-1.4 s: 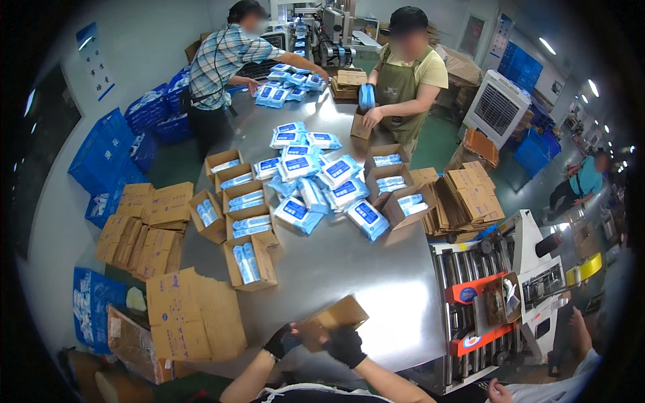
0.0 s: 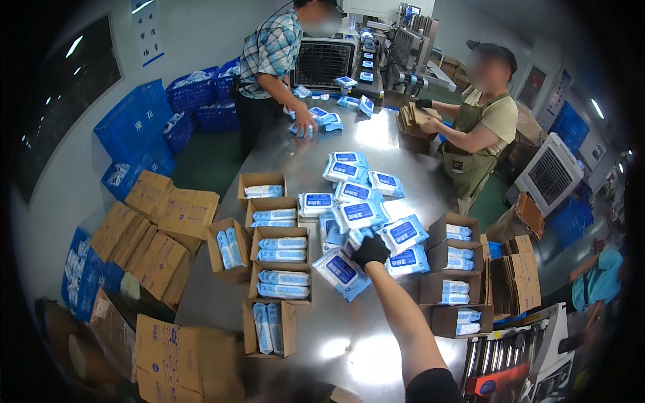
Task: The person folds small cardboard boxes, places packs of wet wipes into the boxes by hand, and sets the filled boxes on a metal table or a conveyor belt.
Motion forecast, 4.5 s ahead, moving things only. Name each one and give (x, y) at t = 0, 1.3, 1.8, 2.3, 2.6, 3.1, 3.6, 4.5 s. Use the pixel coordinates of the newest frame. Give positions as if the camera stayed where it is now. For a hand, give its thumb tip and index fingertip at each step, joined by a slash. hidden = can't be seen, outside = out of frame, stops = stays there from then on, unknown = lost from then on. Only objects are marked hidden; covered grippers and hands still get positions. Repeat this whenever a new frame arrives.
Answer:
small cardboard box: (338, 396) outside outside outside outside outside outside hidden
bunch of blue wet wipe packs: (361, 242) outside outside outside hidden hidden hidden hidden
left hand: (304, 388)/(303, 373) outside outside outside outside outside outside (133, 362)/(129, 355)
right hand: (347, 255)/(361, 245) outside outside outside outside outside outside (195, 380)/(214, 381)

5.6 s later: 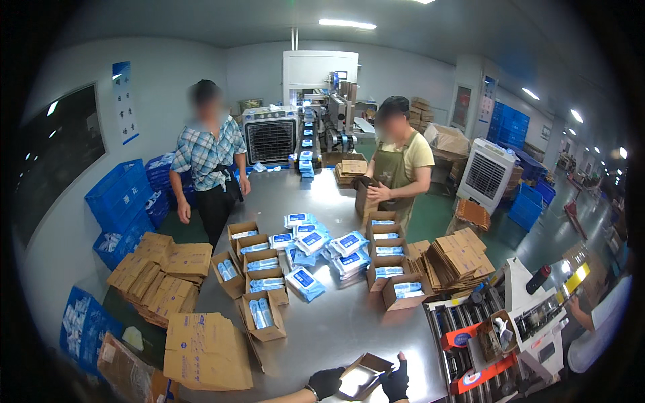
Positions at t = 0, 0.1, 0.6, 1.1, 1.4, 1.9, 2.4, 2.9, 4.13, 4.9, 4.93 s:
small cardboard box: (363, 377) (355, 376) (356, 369) (335, 369) (328, 366) (329, 366) (346, 374) (362, 373) (369, 373) (371, 383) (373, 382)
bunch of blue wet wipe packs: (352, 263) (352, 263) (352, 263) (352, 263) (352, 263) (324, 288) (360, 364) (363, 366) (366, 374) (371, 382) (373, 381)
left hand: (340, 378)/(341, 371) (343, 370)/(343, 365) (350, 383)/(352, 359) (323, 378)/(319, 366) (317, 367)/(309, 357) (315, 355)/(310, 350) (343, 368)/(345, 361) (364, 381)/(367, 375) (345, 371)/(342, 367) (358, 386)/(355, 379) (362, 390)/(359, 382)
right hand: (371, 371)/(378, 366) (363, 377)/(371, 371) (373, 363)/(371, 364) (317, 395)/(317, 391) (346, 277)/(346, 281) (329, 287)/(329, 285) (354, 380)/(376, 359) (359, 378)/(372, 363) (377, 376)/(377, 365) (371, 399)/(380, 394) outside/(372, 395)

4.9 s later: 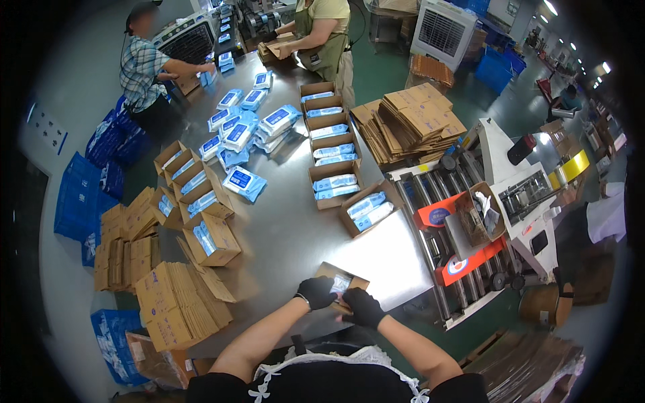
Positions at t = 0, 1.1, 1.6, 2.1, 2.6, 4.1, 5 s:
small cardboard box: (341, 287) (439, 241) hidden hidden hidden hidden hidden
small cardboard box of wipes: (370, 211) (335, 259) (336, 261) (360, 260) (416, 248) hidden hidden
small cardboard box of wipes: (336, 186) (336, 186) (336, 186) (336, 186) (339, 188) (425, 244) hidden
small cardboard box of wipes: (334, 154) (334, 154) (334, 154) (334, 154) (334, 154) (337, 170) (332, 289)
left hand: (335, 294)/(330, 284) (321, 266)/(315, 263) (319, 261)/(314, 256) (340, 274)/(333, 257) (320, 208)/(314, 206) (319, 194)/(318, 190) (333, 315)/(330, 302)
right hand: (339, 312)/(346, 300) (351, 284)/(350, 267) (339, 277)/(338, 265) (326, 247)/(329, 235) (392, 266)/(386, 247) (407, 266)/(407, 244) (357, 296)/(342, 282)

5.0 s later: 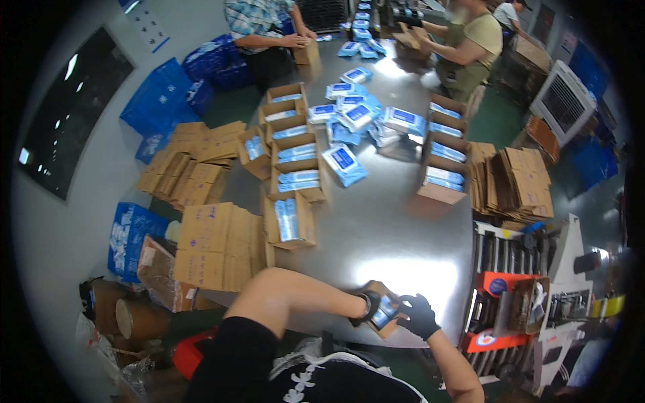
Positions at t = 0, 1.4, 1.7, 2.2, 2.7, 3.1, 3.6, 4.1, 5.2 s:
small cardboard box of wipes: (382, 309) (484, 314) hidden hidden hidden hidden hidden hidden hidden
small cardboard box of wipes: (289, 220) (321, 235) (377, 296) (375, 294) (443, 316) (472, 313) hidden hidden hidden
small cardboard box: hidden hidden hidden (242, 249) (239, 251) (331, 268) (346, 273) (368, 292) (378, 278)
left hand: (364, 329)/(367, 316) (330, 256)/(326, 255) (365, 302)/(354, 289) (370, 293)/(365, 271) (270, 239)/(261, 233) (318, 280)/(319, 266) (339, 284)/(337, 271) (346, 297)/(349, 292) (376, 297)/(382, 268)
right hand: (395, 324)/(391, 305) (453, 315)/(466, 300) (379, 320)/(391, 310) (377, 296)/(379, 284) (428, 317)/(437, 300) (468, 313)/(474, 294) (354, 274)/(354, 277) (383, 298)/(384, 293) (395, 272)/(398, 272)

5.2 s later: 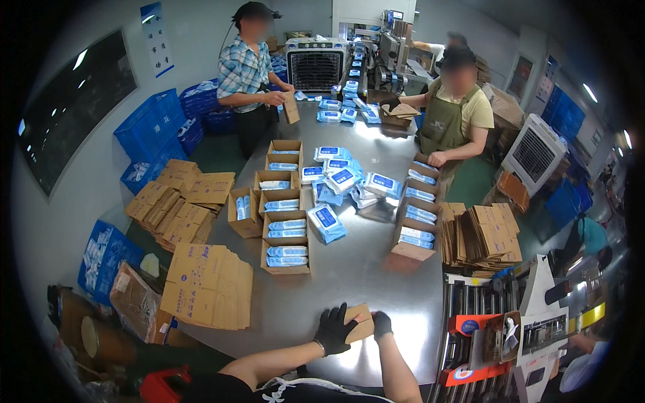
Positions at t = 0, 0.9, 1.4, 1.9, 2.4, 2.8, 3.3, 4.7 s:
small cardboard box: (356, 323) hidden hidden (343, 338) (359, 348) (371, 354) (378, 359) (447, 347)
bunch of blue wet wipe packs: (342, 179) (342, 179) (328, 187) (368, 337) (367, 347) (374, 349) (378, 357) hidden
left hand: (354, 340)/(360, 314) (311, 299)/(309, 293) (302, 280)/(302, 275) (342, 334)/(346, 326) (353, 342)/(347, 332) (356, 348)/(349, 334) (362, 338)/(361, 333) (397, 310)/(395, 296)
right hand: (370, 320)/(373, 320) (351, 190)/(350, 202) (337, 191)/(334, 191) (359, 354)/(389, 335) (356, 362)/(387, 346) (352, 352)/(362, 340) (371, 344)/(376, 335) (421, 353)/(429, 339)

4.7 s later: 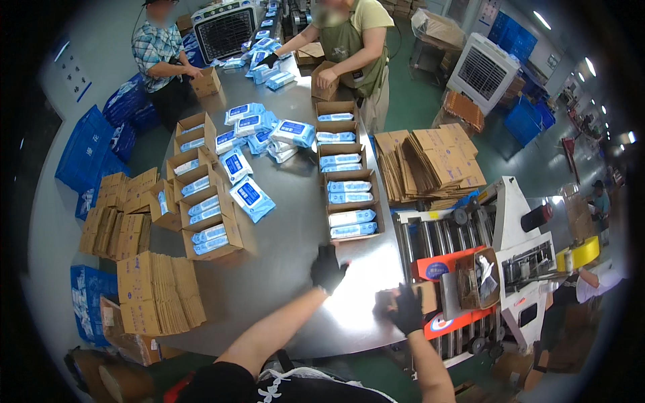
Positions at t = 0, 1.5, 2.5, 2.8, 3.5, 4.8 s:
small cardboard box of wipes: (353, 223) (415, 299) hidden hidden hidden hidden
small cardboard box of wipes: (349, 190) (338, 217) (352, 311) (393, 304) hidden hidden
small cardboard box of wipes: (341, 162) (341, 162) (341, 162) (333, 185) (314, 299) (428, 295)
small cardboard box of wipes: (336, 138) (336, 138) (336, 138) (336, 138) (336, 138) (307, 298)
left hand: (344, 267)/(336, 253) (320, 240)/(316, 237) (314, 268)/(312, 239) (312, 197)/(308, 195) (305, 312)/(302, 294) (298, 318)/(290, 313)
right hand: (385, 309)/(391, 291) (396, 306)/(398, 290) (326, 321)/(334, 300) (365, 317)/(370, 296) (319, 314)/(323, 303) (332, 322)/(337, 302)

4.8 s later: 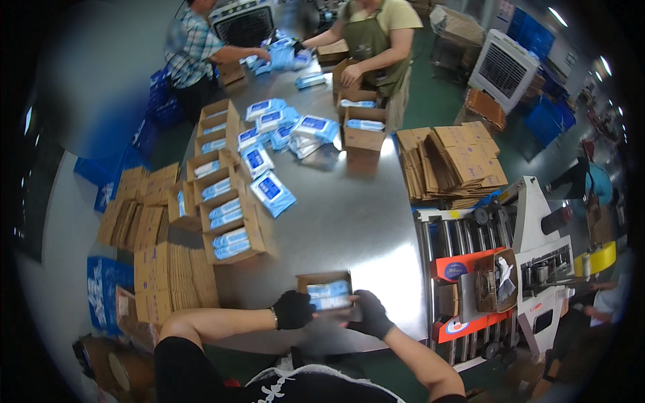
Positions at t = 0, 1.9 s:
small cardboard box of wipes: (233, 245) (296, 295)
left hand: (315, 314)/(309, 308) (313, 295)/(309, 288)
right hand: (349, 320)/(356, 300) (300, 290)/(308, 280)

